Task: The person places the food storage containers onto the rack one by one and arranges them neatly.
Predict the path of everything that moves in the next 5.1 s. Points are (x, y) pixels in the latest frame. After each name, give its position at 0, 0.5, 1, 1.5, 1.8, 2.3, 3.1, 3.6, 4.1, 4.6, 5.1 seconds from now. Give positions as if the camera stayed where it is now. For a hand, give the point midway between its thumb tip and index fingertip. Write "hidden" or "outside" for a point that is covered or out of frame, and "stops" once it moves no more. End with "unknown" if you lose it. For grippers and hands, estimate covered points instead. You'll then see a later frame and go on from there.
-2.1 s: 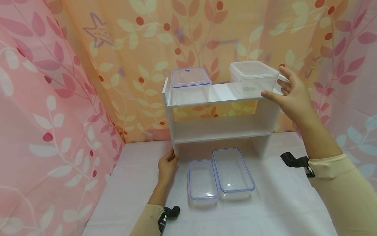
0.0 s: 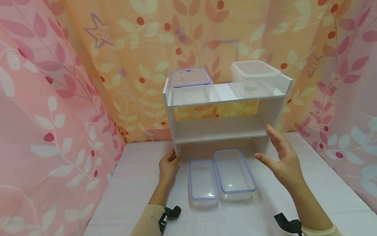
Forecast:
right hand: (262, 144) (256, 157) (252, 169) (250, 175) (248, 178) (247, 184) (242, 189) (242, 185) stops

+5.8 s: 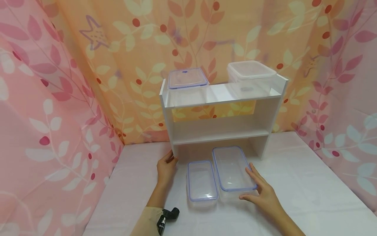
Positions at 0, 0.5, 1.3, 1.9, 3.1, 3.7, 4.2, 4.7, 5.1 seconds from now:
large clear container with blue-rimmed lid: (234, 172) (235, 172) (234, 171) (231, 166) (214, 137) (205, 129) (198, 127) (194, 124) (192, 123)
right hand: (244, 185) (245, 185) (247, 185) (247, 180) (226, 146) (213, 135) (205, 131) (200, 129) (198, 128)

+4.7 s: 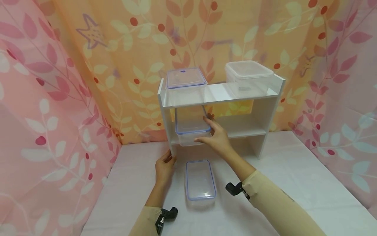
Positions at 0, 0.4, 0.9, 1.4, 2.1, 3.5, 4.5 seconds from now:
right hand: (198, 128) (196, 128) (195, 128) (195, 127) (202, 132) (208, 169) (205, 183)

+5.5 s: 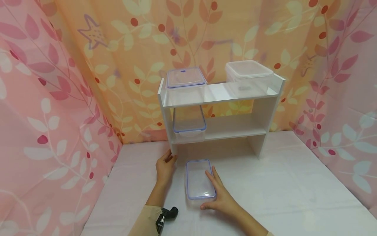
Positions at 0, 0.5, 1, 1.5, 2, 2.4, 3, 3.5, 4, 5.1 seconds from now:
small clear container with blue-rimmed lid: (200, 182) (200, 182) (200, 182) (200, 181) (202, 179) (205, 177) (215, 175) (229, 169) (241, 163) (250, 144)
right hand: (203, 190) (203, 191) (203, 191) (203, 189) (206, 186) (210, 185) (223, 183) (237, 178) (250, 173) (261, 151)

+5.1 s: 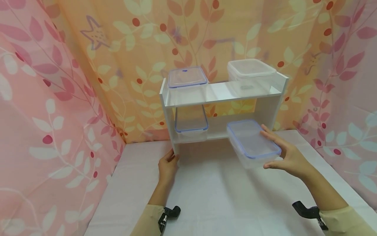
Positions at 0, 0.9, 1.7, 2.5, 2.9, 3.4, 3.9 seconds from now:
small clear container with blue-rimmed lid: (252, 144) (252, 130) (247, 122) (245, 120) stops
right hand: (264, 151) (262, 134) (255, 124) (252, 122) stops

